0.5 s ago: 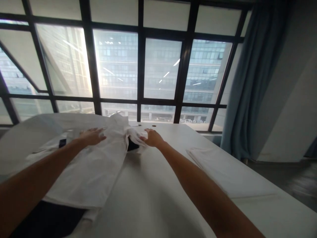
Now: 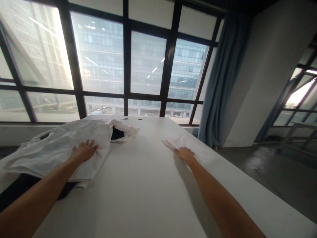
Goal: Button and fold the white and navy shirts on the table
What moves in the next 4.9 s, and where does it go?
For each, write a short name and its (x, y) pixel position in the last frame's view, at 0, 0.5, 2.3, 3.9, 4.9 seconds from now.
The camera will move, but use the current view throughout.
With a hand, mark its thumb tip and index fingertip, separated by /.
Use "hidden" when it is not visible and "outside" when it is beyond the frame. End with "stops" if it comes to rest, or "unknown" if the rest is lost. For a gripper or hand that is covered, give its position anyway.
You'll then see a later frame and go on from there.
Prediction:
white button-up shirt: (69, 151) (61, 155) stops
white button-up shirt: (191, 149) (142, 169) (158, 196) (158, 196) (152, 198)
left hand: (100, 146)/(99, 144) (127, 169)/(125, 164) (123, 178)/(123, 178) (125, 176)/(127, 174) (129, 177)/(131, 173)
right hand: (175, 149)/(180, 150) (152, 146)/(150, 157) (171, 159)/(166, 151) unknown

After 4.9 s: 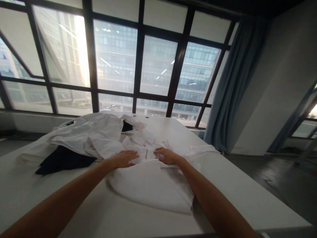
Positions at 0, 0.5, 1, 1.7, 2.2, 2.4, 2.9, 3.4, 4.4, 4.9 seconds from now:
white button-up shirt: (154, 177) (149, 184) (146, 185) (146, 185) (142, 186) (141, 184) (144, 185) (143, 184) (149, 181) (104, 138)
left hand: (136, 159)/(137, 157) (138, 158)/(139, 154) (139, 159)/(138, 158) (141, 158)/(142, 156) (137, 146)/(137, 151) (124, 138)/(125, 140) (139, 163)/(138, 162) (141, 159)/(141, 161) (125, 170)/(127, 160) unknown
right hand: (157, 160)/(155, 155) (145, 159)/(144, 158) (140, 157)/(144, 158) (146, 156)/(146, 160) (144, 156)/(146, 159) (155, 144)/(154, 148) (147, 164)/(148, 164) (144, 160)/(145, 164) (171, 155)/(172, 145) (144, 123)/(145, 124)

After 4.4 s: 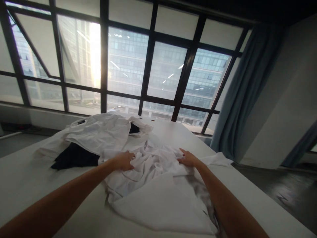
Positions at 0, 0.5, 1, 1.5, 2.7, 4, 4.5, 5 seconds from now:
white button-up shirt: (158, 185) (120, 138) (107, 134) (107, 133) (101, 135) (152, 183) (154, 187) (157, 191)
right hand: (179, 160)/(180, 151) (155, 126)/(155, 127) (133, 135)/(136, 128) (143, 139)/(146, 131) (160, 159)/(160, 157) (186, 147)/(186, 144) unknown

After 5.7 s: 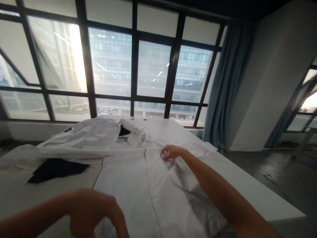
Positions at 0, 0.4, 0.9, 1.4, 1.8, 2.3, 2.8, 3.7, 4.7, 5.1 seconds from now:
white button-up shirt: (151, 192) (147, 185) (146, 171) (147, 173) (147, 176) (147, 178) stops
left hand: outside/(126, 237) (118, 185)/(126, 172) (137, 140)/(136, 141) unknown
right hand: (164, 160)/(162, 153) (160, 149)/(162, 149) (145, 143)/(146, 144) (148, 144)/(147, 144) (146, 144)/(146, 144) (146, 147)/(144, 146) stops

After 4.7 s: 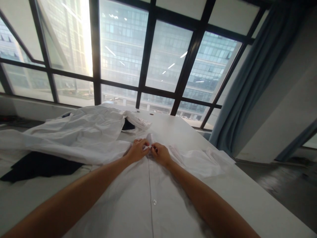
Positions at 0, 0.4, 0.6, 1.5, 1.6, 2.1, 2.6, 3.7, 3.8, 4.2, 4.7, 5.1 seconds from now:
white button-up shirt: (152, 192) (151, 192) (151, 192) (151, 191) (150, 191) (150, 183) (150, 183) (150, 183) (151, 183) (149, 181) (144, 168) (142, 185)
left hand: (148, 148)/(149, 146) (149, 148)/(150, 146) (150, 149)/(150, 148) (150, 152)/(152, 151) (148, 149)/(151, 147) (137, 139)/(138, 139) (132, 139)/(132, 138) (133, 138)/(133, 137) (133, 137)/(133, 136) (135, 129)/(138, 126) (140, 123)/(142, 120) (120, 135)/(121, 130)
right hand: (152, 148)/(150, 148) (152, 149)/(150, 150) (152, 149)/(150, 150) (158, 149)/(154, 145) (160, 148)/(156, 146) (162, 142)/(158, 139) (164, 144)/(161, 142) (162, 144)/(167, 148) (164, 145)/(165, 145) (163, 137)/(163, 137) (161, 128)/(163, 125) (181, 149)/(182, 144)

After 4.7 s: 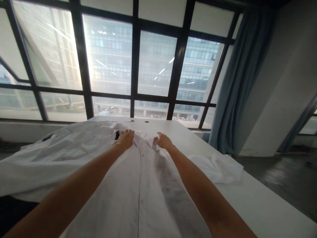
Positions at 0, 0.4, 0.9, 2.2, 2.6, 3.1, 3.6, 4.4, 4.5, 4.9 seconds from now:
white button-up shirt: (142, 192) (141, 216) (147, 206) (151, 225) stops
left hand: (132, 137)/(134, 133) (110, 155)/(110, 148) unknown
right hand: (157, 139)/(158, 135) (182, 160)/(182, 154) (186, 163)/(192, 155) (147, 174)/(149, 178) (149, 173)/(149, 177) (150, 174)/(149, 174) (148, 173)/(148, 175) (149, 172)/(149, 175) (149, 172)/(149, 175) (151, 170)/(150, 173)

